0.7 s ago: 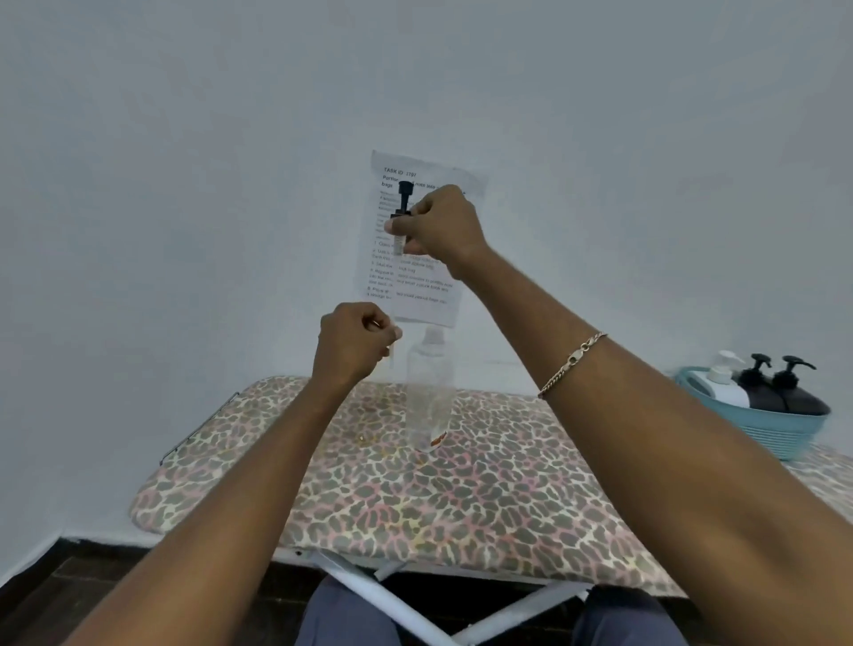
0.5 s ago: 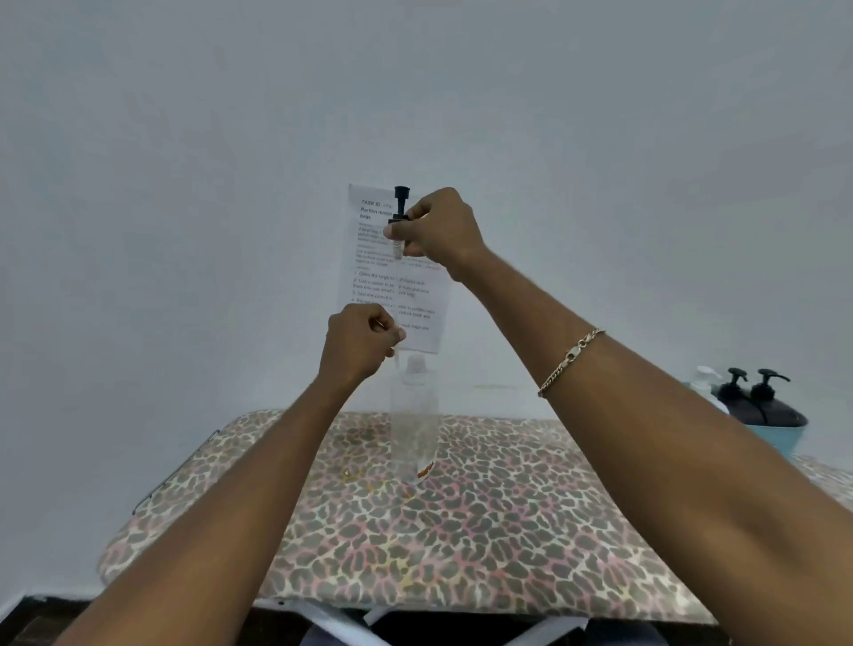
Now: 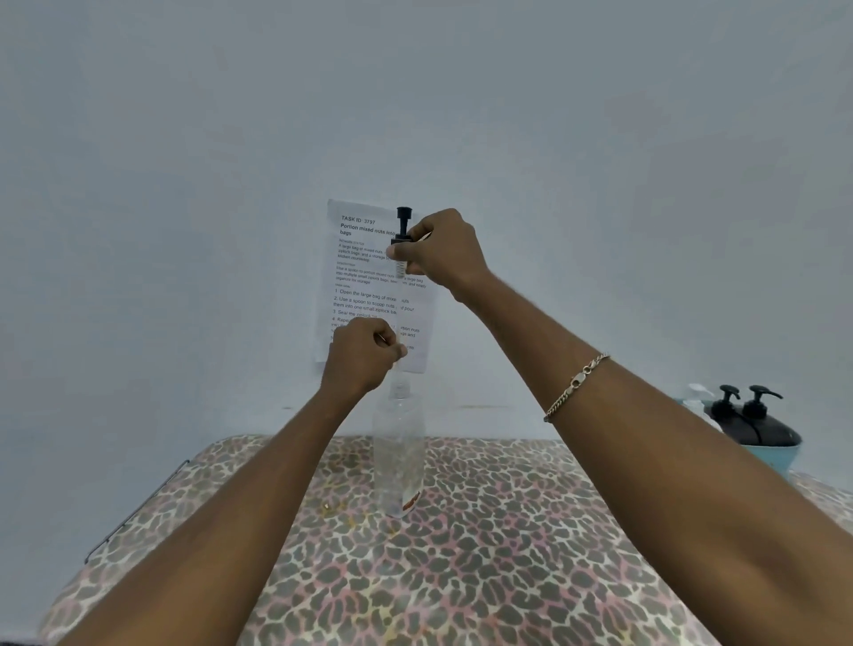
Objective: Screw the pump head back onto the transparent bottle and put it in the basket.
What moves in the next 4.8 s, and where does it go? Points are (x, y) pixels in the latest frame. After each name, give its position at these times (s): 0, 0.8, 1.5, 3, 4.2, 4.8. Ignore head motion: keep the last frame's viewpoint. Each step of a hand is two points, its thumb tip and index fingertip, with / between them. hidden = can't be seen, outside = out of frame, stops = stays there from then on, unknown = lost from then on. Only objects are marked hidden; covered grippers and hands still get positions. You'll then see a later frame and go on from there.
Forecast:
black pump head with dip tube: (403, 234) (402, 346) (479, 390) (510, 417) stops
transparent plastic bottle: (399, 453) (399, 453) (482, 494) (510, 527) stops
left hand: (401, 351)/(393, 354) (427, 435)/(386, 393) (492, 469)/(458, 416) (513, 501)/(482, 436) stops
right hand: (394, 259)/(415, 258) (392, 364)/(401, 358) (484, 406)/(474, 388) (491, 442)/(512, 424) (505, 450)/(505, 417) (505, 440)/(496, 418)

